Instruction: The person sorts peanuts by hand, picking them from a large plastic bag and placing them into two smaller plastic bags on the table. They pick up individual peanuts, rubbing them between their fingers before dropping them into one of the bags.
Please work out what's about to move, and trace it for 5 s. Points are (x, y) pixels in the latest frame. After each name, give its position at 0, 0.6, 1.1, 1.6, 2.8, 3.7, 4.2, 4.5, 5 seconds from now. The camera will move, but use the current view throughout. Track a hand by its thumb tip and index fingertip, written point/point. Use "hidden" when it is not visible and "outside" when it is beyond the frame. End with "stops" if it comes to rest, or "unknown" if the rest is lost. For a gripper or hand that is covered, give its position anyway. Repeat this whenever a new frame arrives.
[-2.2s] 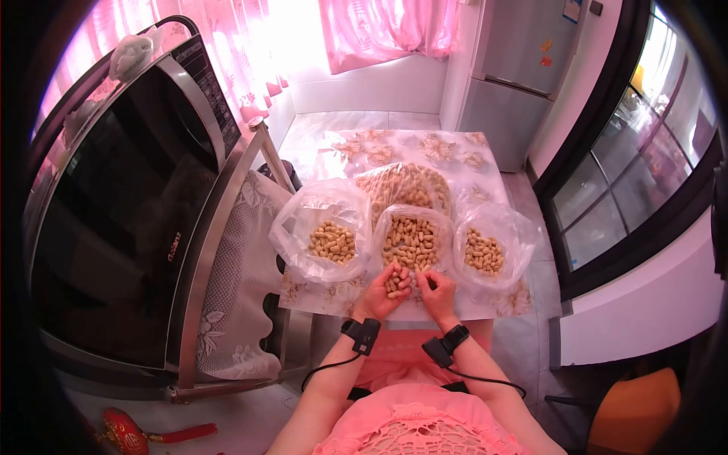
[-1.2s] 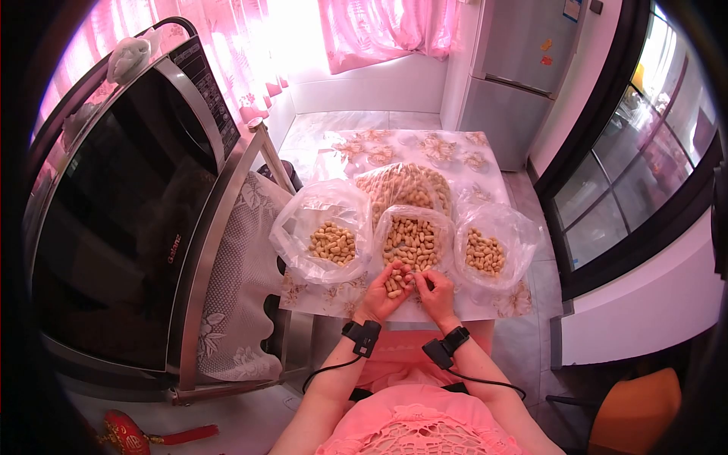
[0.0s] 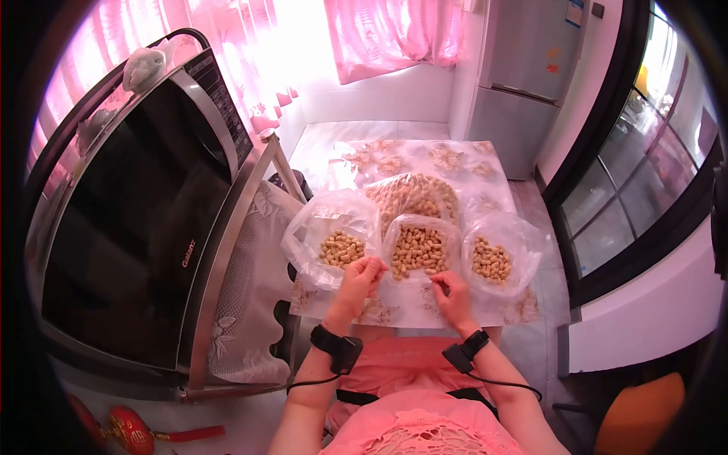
handful of peanuts: (372, 276) (412, 245) hidden hidden hidden hidden hidden hidden hidden
left hand: (373, 254)/(380, 268) (422, 243)/(419, 238) (402, 272)/(403, 270) (404, 271)/(398, 272) (401, 269)/(399, 268) (397, 265)/(394, 264) stops
right hand: (435, 283)/(435, 280) (440, 288)/(439, 282) (440, 269)/(442, 267) (442, 272)/(443, 270) (431, 288)/(432, 265) (443, 271)/(440, 269) stops

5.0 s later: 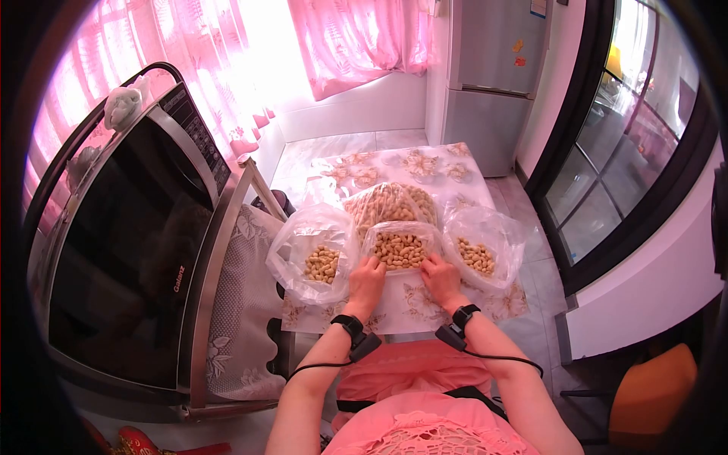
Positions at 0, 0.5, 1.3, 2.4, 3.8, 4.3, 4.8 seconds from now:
left hand: (380, 272)/(381, 273) (386, 286)/(389, 280) (387, 295)/(399, 282) (385, 267)/(388, 266) (397, 269)/(396, 266) stops
right hand: (422, 271)/(423, 269) (423, 282)/(421, 280) (418, 278)/(412, 273) (413, 270)/(414, 262) (403, 273)/(404, 262) (403, 274)/(405, 268) (401, 275)/(405, 271)

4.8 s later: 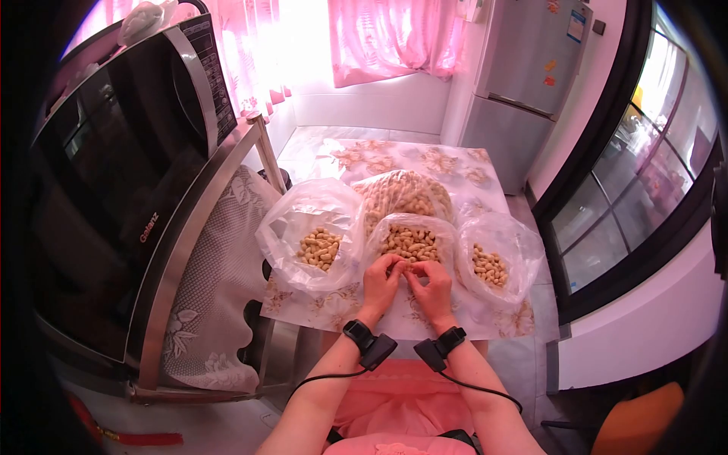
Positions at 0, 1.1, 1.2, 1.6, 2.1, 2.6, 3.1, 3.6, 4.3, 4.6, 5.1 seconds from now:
right hand: (408, 272)/(414, 269) (409, 273)/(413, 269) (409, 273)/(413, 269) (409, 271)/(412, 266) (410, 271)/(413, 267) (410, 270)/(414, 268) (442, 258)/(444, 257) (418, 270)/(418, 266) stops

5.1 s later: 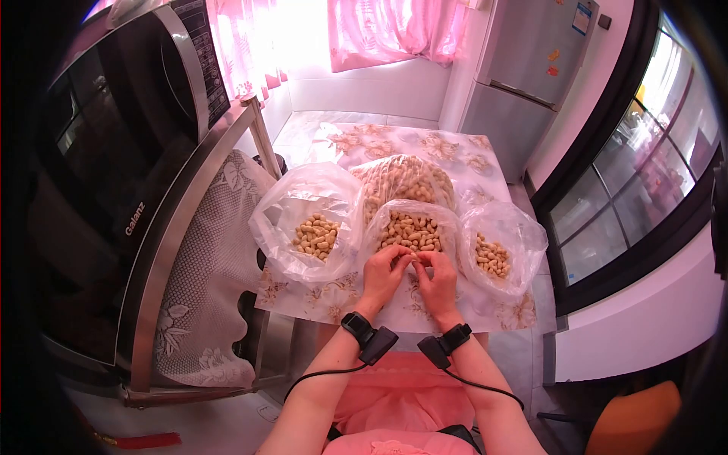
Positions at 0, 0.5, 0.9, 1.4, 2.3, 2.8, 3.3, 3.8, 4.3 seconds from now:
left hand: (410, 256)/(408, 253) (408, 257)/(407, 252) (411, 256)/(408, 253) (408, 254)/(405, 255) (401, 248)/(401, 251) (399, 247)/(401, 253) (399, 246)/(399, 252) (408, 254)/(407, 252) (404, 255)/(405, 251)
right hand: (415, 263)/(421, 258) (417, 265)/(421, 256) (418, 262)/(420, 258) (413, 265)/(416, 260) (433, 264)/(440, 256) (436, 267)/(439, 264) (426, 266)/(427, 258) (415, 261)/(416, 251) (412, 265)/(417, 256)

